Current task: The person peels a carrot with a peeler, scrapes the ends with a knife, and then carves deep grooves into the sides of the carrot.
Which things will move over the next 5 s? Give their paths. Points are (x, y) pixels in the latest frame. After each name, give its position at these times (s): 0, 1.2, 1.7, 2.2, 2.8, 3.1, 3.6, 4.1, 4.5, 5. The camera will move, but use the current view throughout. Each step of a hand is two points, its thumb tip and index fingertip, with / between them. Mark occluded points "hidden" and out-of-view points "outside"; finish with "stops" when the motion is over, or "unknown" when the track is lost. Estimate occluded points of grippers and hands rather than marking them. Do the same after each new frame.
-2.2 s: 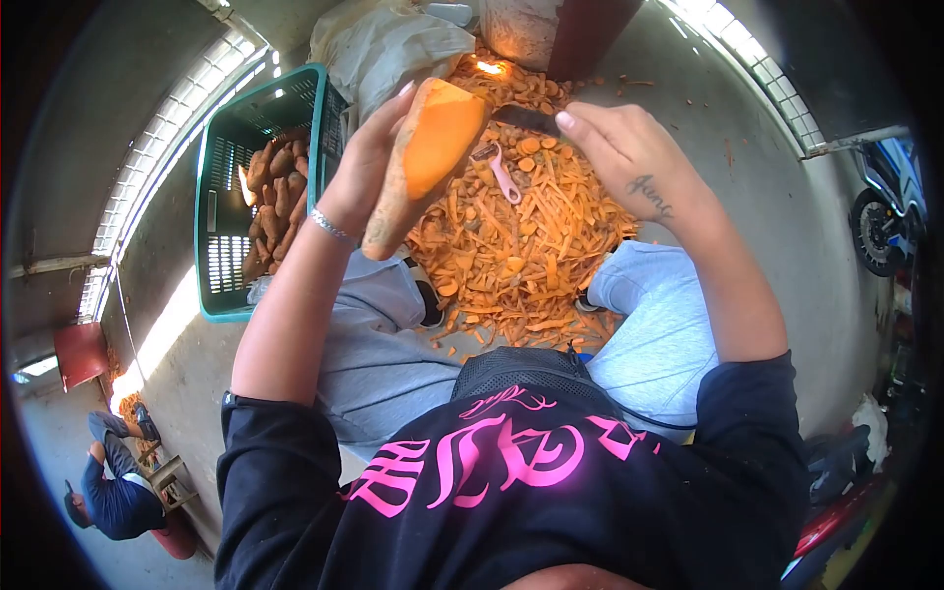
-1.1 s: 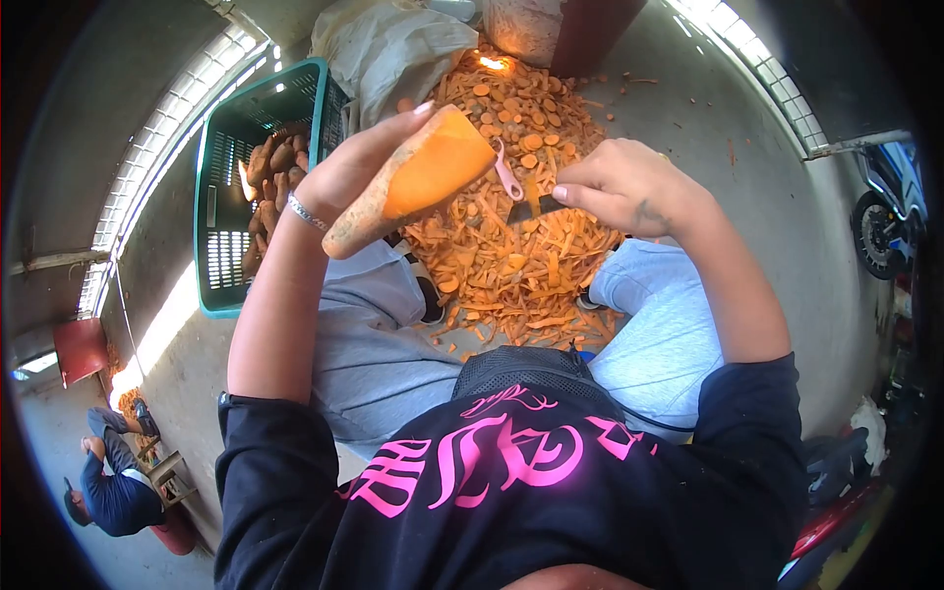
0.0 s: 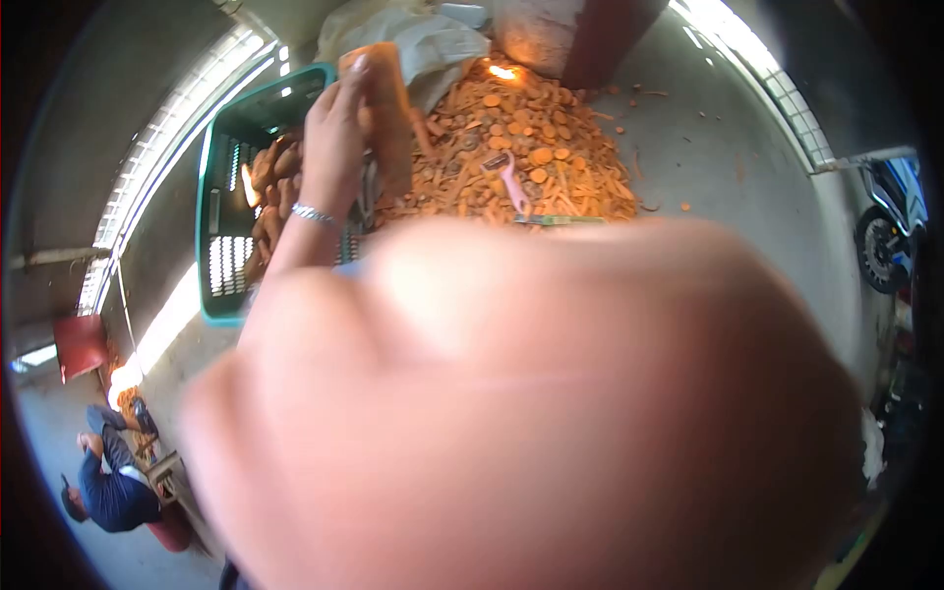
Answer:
large carrot: (386, 115) (538, 98) (551, 196) (512, 205) (515, 211) (516, 219) (516, 227) (524, 229) (518, 232) (514, 240)
pink peeler: (509, 178) (687, 111) (667, 97) (537, 265) (644, 117) (586, 231) (536, 282) (646, 166) (530, 290) (624, 166)
left hand: (356, 66)/(375, 79) (480, 125)/(455, 92) (527, 153)/(558, 181) (501, 167)/(530, 192) (487, 173)/(525, 196) (498, 184)/(531, 193) (499, 183)/(543, 204) (503, 189)/(538, 195) (508, 186)/(552, 211) (491, 200)/(525, 195)
right hand: (473, 494)/(468, 434) (646, 79)/(605, 75) (642, 96)/(617, 97) (542, 230)/(563, 221) (639, 94)/(652, 112) (586, 193)/(616, 192) (534, 260)/(564, 246) (638, 131)/(662, 144) (528, 276)/(570, 259) (622, 144)/(636, 146)

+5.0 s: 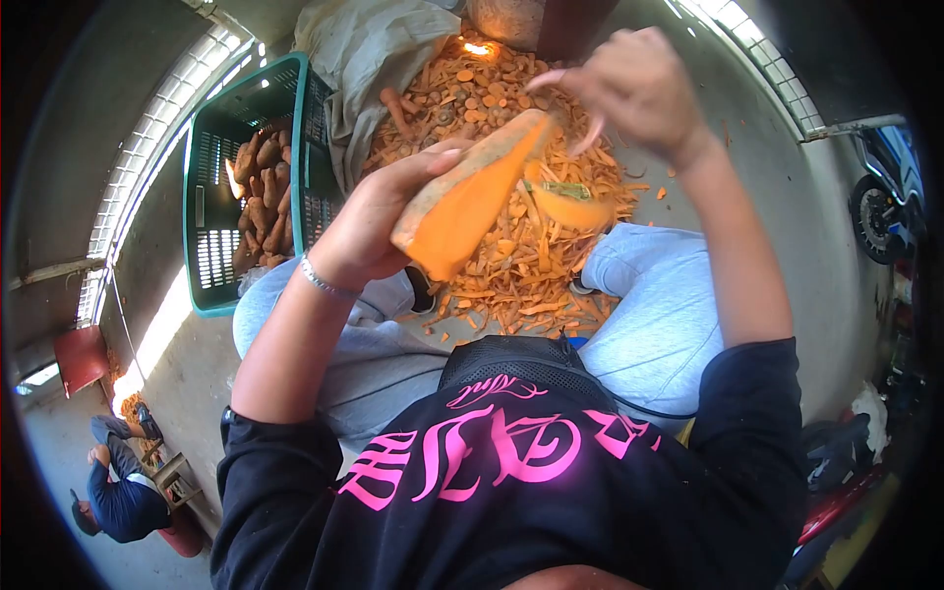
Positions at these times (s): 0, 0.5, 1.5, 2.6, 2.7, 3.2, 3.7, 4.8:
large carrot: (474, 193) (468, 186) (470, 187) (472, 187) (471, 188) (476, 222) (466, 182) (468, 188)
pink peeler: (572, 103) (475, 244) (497, 200) (479, 243) (476, 247) (543, 154) (492, 212) (498, 215)
left hand: (444, 153)/(484, 149) (462, 142)/(508, 158) (450, 145)/(498, 156) (460, 138)/(505, 167) (462, 142)/(503, 173) (463, 170)/(510, 200) (448, 144)/(499, 164) (456, 145)/(505, 169)
right hand: (575, 88)/(592, 92) (469, 225)/(513, 200) (493, 176)/(537, 161) (478, 230)/(527, 203) (475, 233)/(527, 208) (542, 135)/(572, 129) (489, 190)/(539, 172) (499, 195)/(541, 176)

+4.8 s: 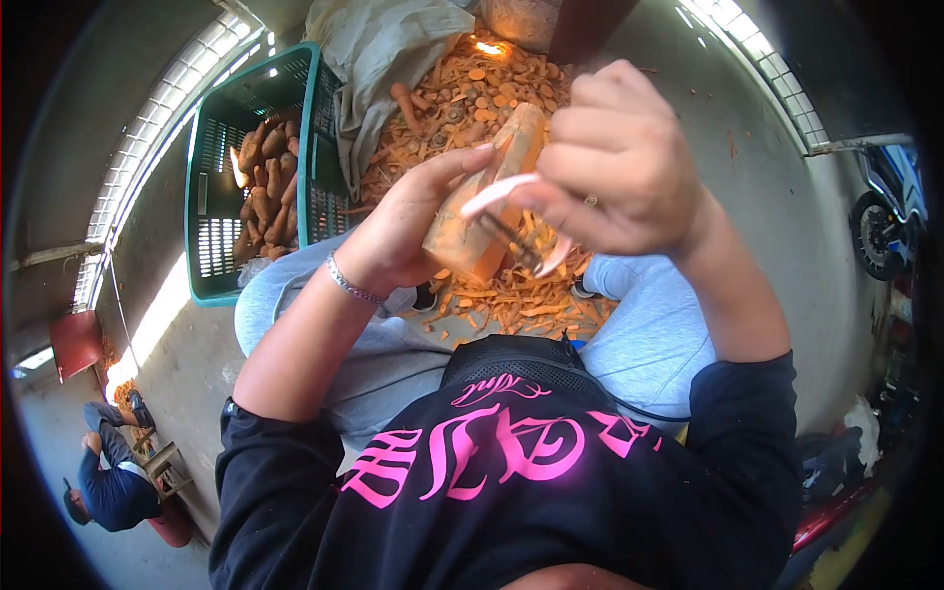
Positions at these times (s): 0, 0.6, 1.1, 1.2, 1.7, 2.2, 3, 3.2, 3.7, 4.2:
large carrot: (487, 189) (487, 196) (486, 201) (485, 193) (487, 192) (495, 221) (489, 201) (481, 219) (479, 199) (489, 197)
pink peeler: (522, 218) (507, 237) (563, 156) (543, 199) (503, 249) (577, 106) (508, 252) (543, 186) (567, 161) (505, 253)
left hand: (478, 145)/(524, 171) (476, 164)/(518, 183) (482, 154)/(530, 180) (470, 147)/(523, 167) (474, 153)/(525, 170) (466, 167)/(521, 196) (473, 145)/(528, 179) (472, 152)/(522, 191) (454, 139)/(524, 172) (480, 154)/(526, 181)
right hand: (525, 198)/(566, 182) (504, 215)/(545, 198) (565, 128)/(596, 134) (544, 167)/(578, 164) (504, 238)/(543, 212) (577, 84)/(610, 93) (512, 234)/(542, 215) (548, 170)/(562, 158) (571, 133)/(606, 131) (504, 231)/(549, 212)

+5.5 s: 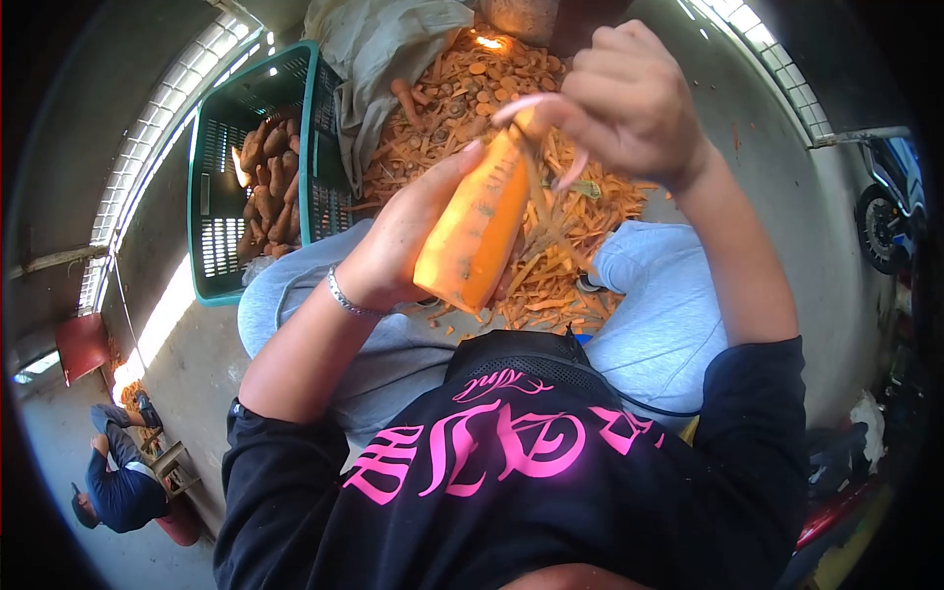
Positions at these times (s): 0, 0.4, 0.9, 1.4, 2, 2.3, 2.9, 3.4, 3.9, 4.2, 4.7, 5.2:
large carrot: (481, 214) (473, 192) (483, 189) (489, 207) (494, 239) (477, 189) (442, 135) (299, 89) (399, 97) (519, 224) (508, 129) (446, 171)
green-handled knife: (575, 187) (575, 187) (575, 187) (575, 187) (575, 187) (575, 187) (552, 179) (631, 244) (675, 312) (667, 181) (654, 131) (497, 171)
pink peeler: (546, 133) (547, 163) (498, 244) (588, 80) (536, 187) (607, 66) (521, 144) stops
left hand: (467, 143)/(529, 183) (448, 117)/(516, 147) (479, 137)/(530, 158) (476, 144)/(530, 192) (480, 167)/(521, 198) (459, 116)/(514, 167) (415, 92)/(468, 105) (249, 59)/(314, 42) (370, 33)/(449, 49) (534, 140)/(561, 190) (406, 70)/(469, 85) (348, 93)/(430, 97)
right hand: (539, 117)/(580, 110) (541, 141)/(582, 128) (496, 232)/(544, 204) (585, 58)/(616, 75) (530, 171)/(577, 156) (608, 49)/(624, 76) (569, 188)/(567, 170) (762, 369)/(626, 209) (728, 519)/(684, 313) (595, 209)/(581, 137) (554, 193)/(558, 174) (529, 216)/(533, 205)

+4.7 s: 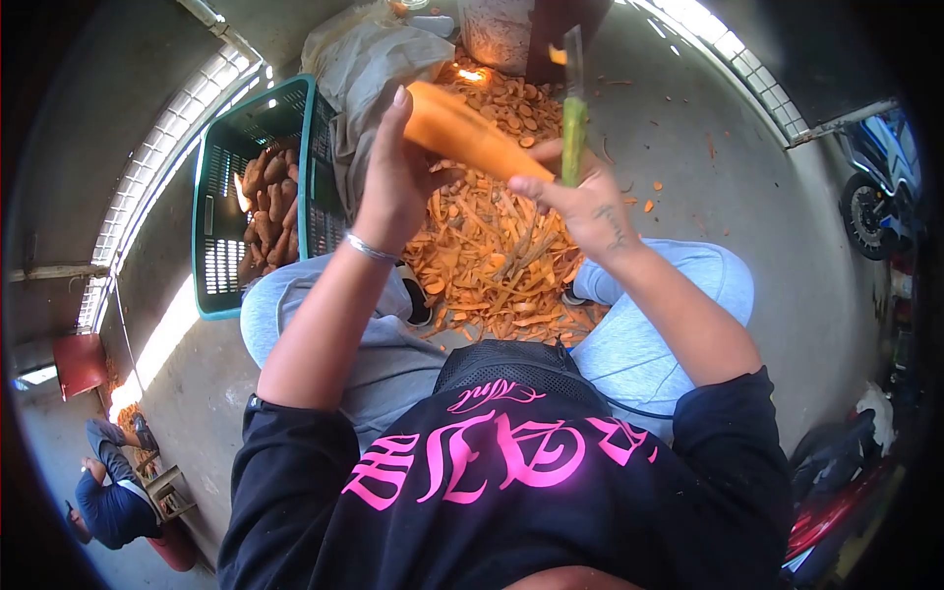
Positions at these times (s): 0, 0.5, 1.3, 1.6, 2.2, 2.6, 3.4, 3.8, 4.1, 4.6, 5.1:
large carrot: (472, 136) (421, 171) (412, 172) (403, 166) (417, 183) (419, 183) (421, 184) (416, 180) (414, 179) (394, 169) (391, 168)
green-handled knife: (574, 111) (457, 156) (434, 167) (429, 163) (431, 176) (434, 178) (439, 177) (441, 182) (435, 182) (440, 198) (445, 210)
left hand: (388, 91)/(441, 104) (343, 109)/(407, 113) (336, 109)/(401, 106) (324, 111)/(403, 121) (342, 114)/(412, 120) (345, 116)/(411, 119) (353, 108)/(415, 122) (347, 107)/(407, 115) (341, 105)/(401, 113) (315, 101)/(385, 109) (315, 99)/(384, 110)
right hand: (513, 184)/(518, 172) (489, 202)/(495, 195) (483, 208)/(456, 153) (494, 206)/(457, 151) (476, 217)/(447, 162) (477, 220)/(447, 164) (484, 225)/(452, 170) (480, 228)/(449, 175) (479, 230)/(445, 175) (488, 244)/(452, 190) (488, 252)/(451, 196)

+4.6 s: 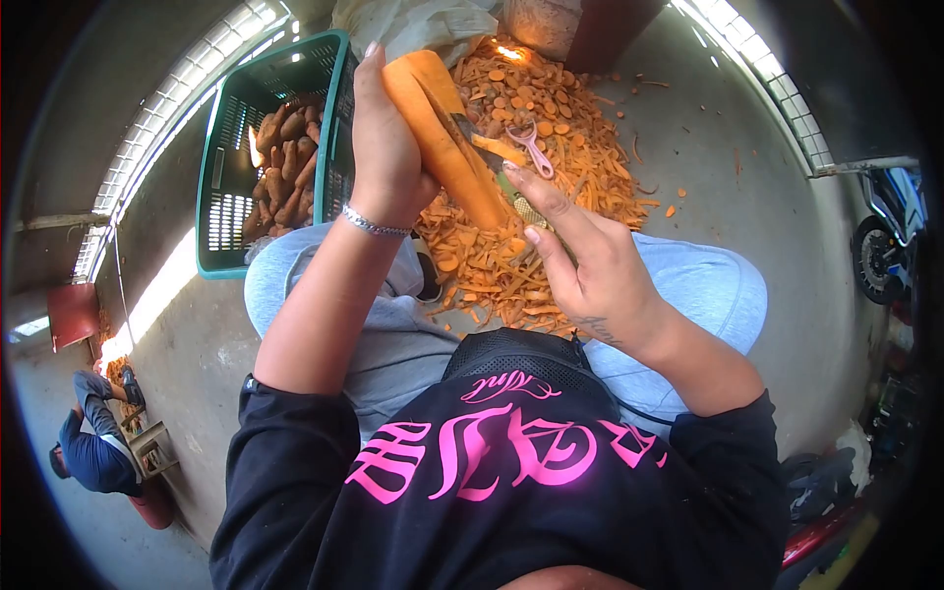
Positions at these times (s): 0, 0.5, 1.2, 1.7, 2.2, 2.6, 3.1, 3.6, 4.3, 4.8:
large carrot: (444, 139) (440, 137) (435, 135) (412, 119) (366, 94) (470, 129) (490, 123) (489, 127) (499, 123) (501, 121)
green-handled knife: (501, 180) (505, 194) (504, 196) (499, 207) (529, 218) (525, 168) (559, 163) (568, 181) (550, 178) (551, 166)
left hand: (365, 51)/(441, 73) (365, 48)/(440, 73) (363, 50)/(437, 73) (342, 46)/(414, 56) (285, 47)/(364, 44) (360, 74)/(457, 74) (511, 119)/(486, 69) (550, 158)/(467, 76) (505, 141)/(461, 70) (488, 119)/(465, 69)
right hand: (540, 237)/(514, 173) (542, 245)/(515, 180) (538, 247)/(513, 182) (540, 259)/(507, 197) (569, 269)/(534, 207) (569, 235)/(531, 162) (586, 235)/(569, 161) (587, 247)/(571, 181) (593, 258)/(551, 185) (588, 249)/(555, 172)

